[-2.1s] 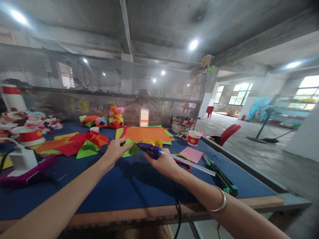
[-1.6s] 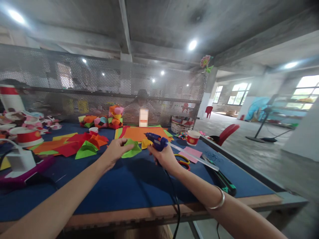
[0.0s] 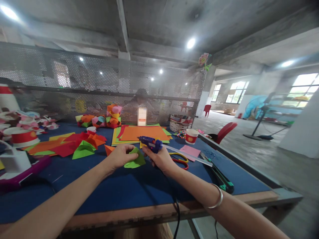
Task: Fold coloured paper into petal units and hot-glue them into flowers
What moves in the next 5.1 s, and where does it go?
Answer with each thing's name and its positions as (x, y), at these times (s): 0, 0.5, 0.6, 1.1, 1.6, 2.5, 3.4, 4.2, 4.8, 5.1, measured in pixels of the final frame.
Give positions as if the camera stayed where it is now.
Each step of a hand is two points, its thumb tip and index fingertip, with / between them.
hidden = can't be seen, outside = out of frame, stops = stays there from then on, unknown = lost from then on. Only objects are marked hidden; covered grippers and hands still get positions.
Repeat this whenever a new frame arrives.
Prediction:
blue hot glue gun: (152, 144) (149, 147) (149, 147) (165, 133) (162, 135) (158, 140) (157, 140) (154, 142) stops
green paper petal: (135, 159) (135, 160) (136, 160) (133, 154) (138, 143) stops
orange paper petal: (109, 150) (109, 150) (109, 150) (109, 150) (109, 150) (128, 148) (146, 153) (143, 156) stops
green folded paper piece: (84, 151) (84, 151) (84, 151) (84, 151) (84, 151) (84, 151) (92, 153) stops
left hand: (140, 156)/(137, 158) (139, 156)/(137, 158) (139, 156)/(139, 157) (138, 151)/(135, 152) (123, 136)/(124, 134) (126, 146)/(127, 147) (98, 137)/(99, 138) (140, 149)/(137, 151) (145, 160)/(146, 152) (142, 158)/(145, 150)
right hand: (141, 147)/(141, 149) (143, 154)/(143, 156) (143, 153)/(143, 156) (154, 132)/(154, 137) (151, 134)/(151, 141) (146, 143)/(150, 149) (147, 149)/(152, 148) (143, 151)/(148, 150) stops

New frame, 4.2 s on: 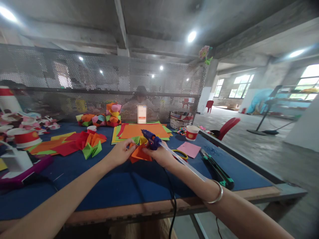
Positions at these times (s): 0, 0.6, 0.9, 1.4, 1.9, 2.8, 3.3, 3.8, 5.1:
blue hot glue gun: (152, 139) (151, 140) (151, 140) (151, 140) (152, 140) (160, 135) (153, 139) stops
orange paper petal: (140, 153) (140, 154) (139, 153) (140, 156) (139, 154) (140, 143) (139, 151) (137, 148) (138, 154)
left hand: (138, 147)/(136, 149) (143, 158)/(145, 150) (141, 156)/(144, 148) (148, 159)/(147, 156) (147, 156)/(144, 154) (141, 145)/(136, 136) (146, 152)/(141, 153) (143, 145)/(142, 149) (145, 156)/(142, 148)
right hand: (142, 149)/(147, 147) (144, 150)/(147, 149) (142, 149)/(146, 149) (141, 147)/(144, 145) (145, 145)/(148, 148) (152, 138)/(153, 140) (143, 144)/(145, 146) (141, 145)/(142, 145) (141, 149)/(143, 144)

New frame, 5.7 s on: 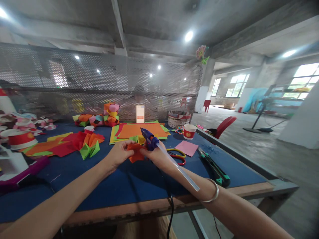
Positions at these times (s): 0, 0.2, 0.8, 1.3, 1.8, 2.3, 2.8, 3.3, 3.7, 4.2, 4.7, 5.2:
blue hot glue gun: (151, 139) (150, 139) (150, 139) (151, 139) (152, 138) (153, 137) (148, 142) stops
orange paper petal: (136, 153) (136, 153) (135, 152) (134, 151) (136, 156) (137, 153) (128, 146) (128, 147) (129, 148) (129, 148) (128, 147) (127, 145)
left hand: (137, 154)/(139, 147) (136, 153)/(139, 146) (145, 151)/(139, 150) (143, 147)/(140, 146) (145, 155)/(140, 152) (143, 148)/(139, 148) (134, 141)/(130, 143) (133, 142)/(130, 144) (133, 144)/(130, 146) (132, 144)/(130, 146) (131, 142)/(129, 143) (133, 141)/(128, 143)
right hand: (140, 149)/(145, 146) (140, 150)/(144, 146) (140, 149)/(144, 146) (140, 148)/(144, 146) (138, 148)/(142, 146) (141, 146)/(144, 145) (140, 144)/(142, 148) (137, 149)/(141, 154) (138, 150)/(140, 153) stops

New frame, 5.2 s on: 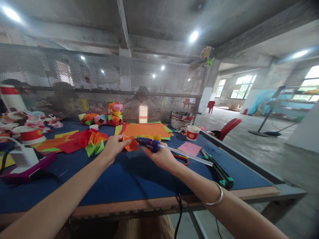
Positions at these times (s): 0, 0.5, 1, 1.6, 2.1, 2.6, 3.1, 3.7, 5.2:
blue hot glue gun: (151, 144) (150, 145) (150, 145) (152, 142) (155, 138) (153, 140) stops
orange paper petal: (131, 144) (133, 147) (132, 145) (131, 144) (140, 156) stops
left hand: (137, 140)/(132, 142) (137, 142)/(134, 144) (137, 141)/(133, 142) (136, 140)/(132, 141) (147, 152)/(144, 151) (142, 153)/(142, 154) (141, 155)/(144, 156) (141, 152)/(142, 152) (141, 154)/(142, 156)
right hand: (142, 147)/(143, 150) (141, 148)/(143, 151) (142, 148)/(143, 150) (145, 144)/(146, 146) (143, 146)/(149, 145) (141, 150)/(145, 149) (145, 150)/(146, 150) (142, 149)/(147, 150) (146, 152)/(147, 150)

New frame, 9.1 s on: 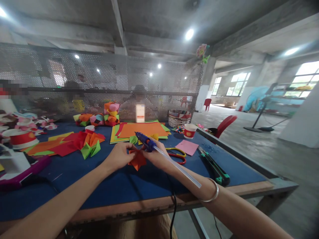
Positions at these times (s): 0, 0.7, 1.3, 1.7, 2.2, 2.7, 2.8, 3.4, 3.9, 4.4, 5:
orange paper petal: (138, 159) (138, 159) (138, 158) (138, 159) (137, 158) (136, 154) stops
left hand: (135, 153)/(138, 154) (134, 153)/(138, 154) (133, 152)/(138, 154) (137, 152)/(138, 154) (136, 152)/(138, 154) (134, 148)/(135, 150) (135, 146)/(135, 149) (134, 150)/(136, 146) (137, 150)/(139, 152) (137, 149)/(135, 150) (142, 149)/(139, 147)

